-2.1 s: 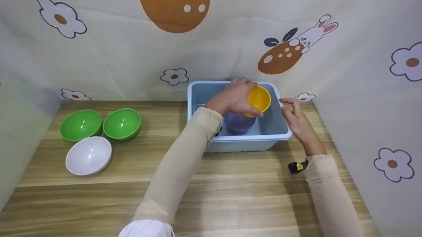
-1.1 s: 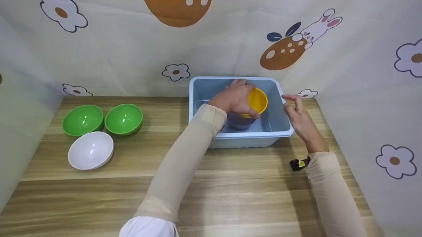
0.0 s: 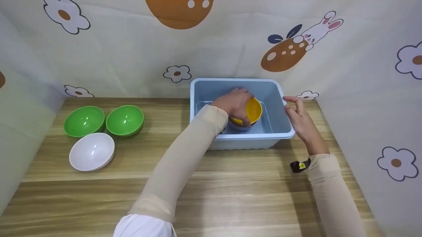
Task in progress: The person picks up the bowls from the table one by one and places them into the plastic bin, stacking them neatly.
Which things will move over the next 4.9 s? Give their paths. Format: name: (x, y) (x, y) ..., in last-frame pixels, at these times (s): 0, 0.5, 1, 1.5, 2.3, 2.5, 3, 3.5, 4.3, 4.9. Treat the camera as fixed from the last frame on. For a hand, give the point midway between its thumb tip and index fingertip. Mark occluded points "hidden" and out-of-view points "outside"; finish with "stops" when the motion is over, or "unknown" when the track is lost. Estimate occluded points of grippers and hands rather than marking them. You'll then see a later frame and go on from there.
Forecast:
left hand: (250, 114) (249, 115) (246, 117) (245, 118) (246, 116) (248, 114) (256, 104) (259, 96) (254, 87) (233, 78)

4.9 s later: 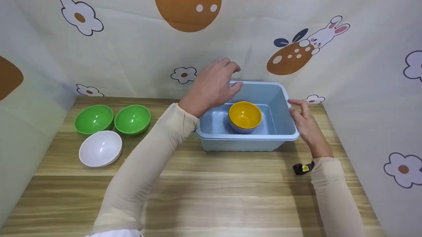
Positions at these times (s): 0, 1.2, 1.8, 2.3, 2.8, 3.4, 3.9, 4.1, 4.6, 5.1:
left hand: (238, 80) (199, 83) (177, 84) (163, 87) (149, 95) (141, 106) (142, 112) (141, 114) (140, 116) (142, 118)

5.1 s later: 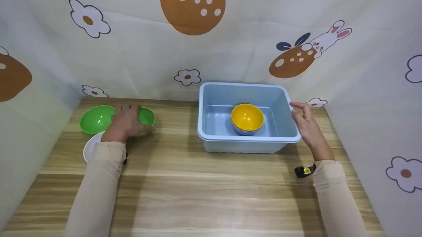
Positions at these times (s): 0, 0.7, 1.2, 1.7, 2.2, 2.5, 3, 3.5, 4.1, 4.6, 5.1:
small green bowl: (138, 120) (142, 121) (143, 122) (144, 122) (145, 121) (147, 120) (147, 116) (149, 112) (153, 110) (159, 105) (166, 101)
left hand: (145, 119) (149, 119) (150, 119) (151, 120) (151, 119) (152, 117) (153, 114) (155, 111) (158, 111) (164, 106) (171, 103)

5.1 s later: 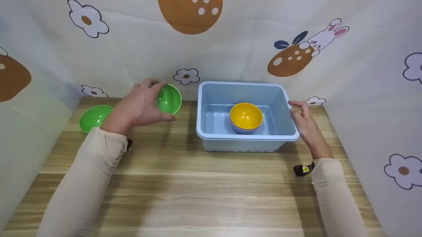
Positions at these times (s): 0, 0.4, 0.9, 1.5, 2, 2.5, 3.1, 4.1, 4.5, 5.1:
small green bowl: (165, 100) (169, 98) (181, 97) (189, 93) (200, 91) (212, 89) (225, 90) (242, 90) (244, 90) (249, 92)
left hand: (170, 102) (174, 101) (185, 99) (193, 96) (204, 94) (217, 93) (229, 93) (246, 94) (249, 93) (254, 95)

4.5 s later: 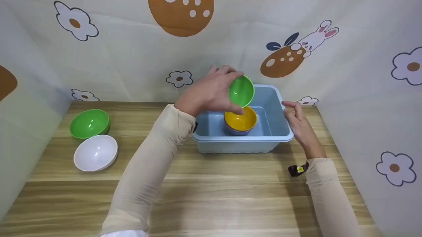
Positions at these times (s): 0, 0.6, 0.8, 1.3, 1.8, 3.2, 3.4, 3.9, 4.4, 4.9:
small green bowl: (238, 92) (243, 94) (243, 94) (248, 97) (252, 101) (247, 111) (246, 111) (244, 114) (242, 117) (242, 118)
left hand: (243, 95) (247, 97) (248, 97) (253, 100) (256, 106) (252, 115) (252, 115) (250, 118) (248, 121) (247, 121)

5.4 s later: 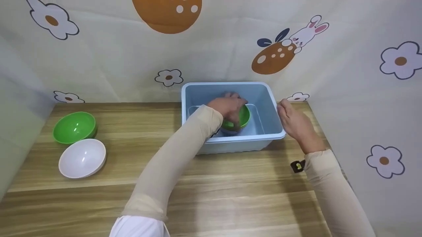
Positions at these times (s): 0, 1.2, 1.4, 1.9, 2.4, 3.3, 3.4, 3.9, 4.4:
left hand: (241, 119) (244, 88) (237, 87) (217, 83) (189, 85) (133, 89) (125, 90) (104, 106) (91, 124)

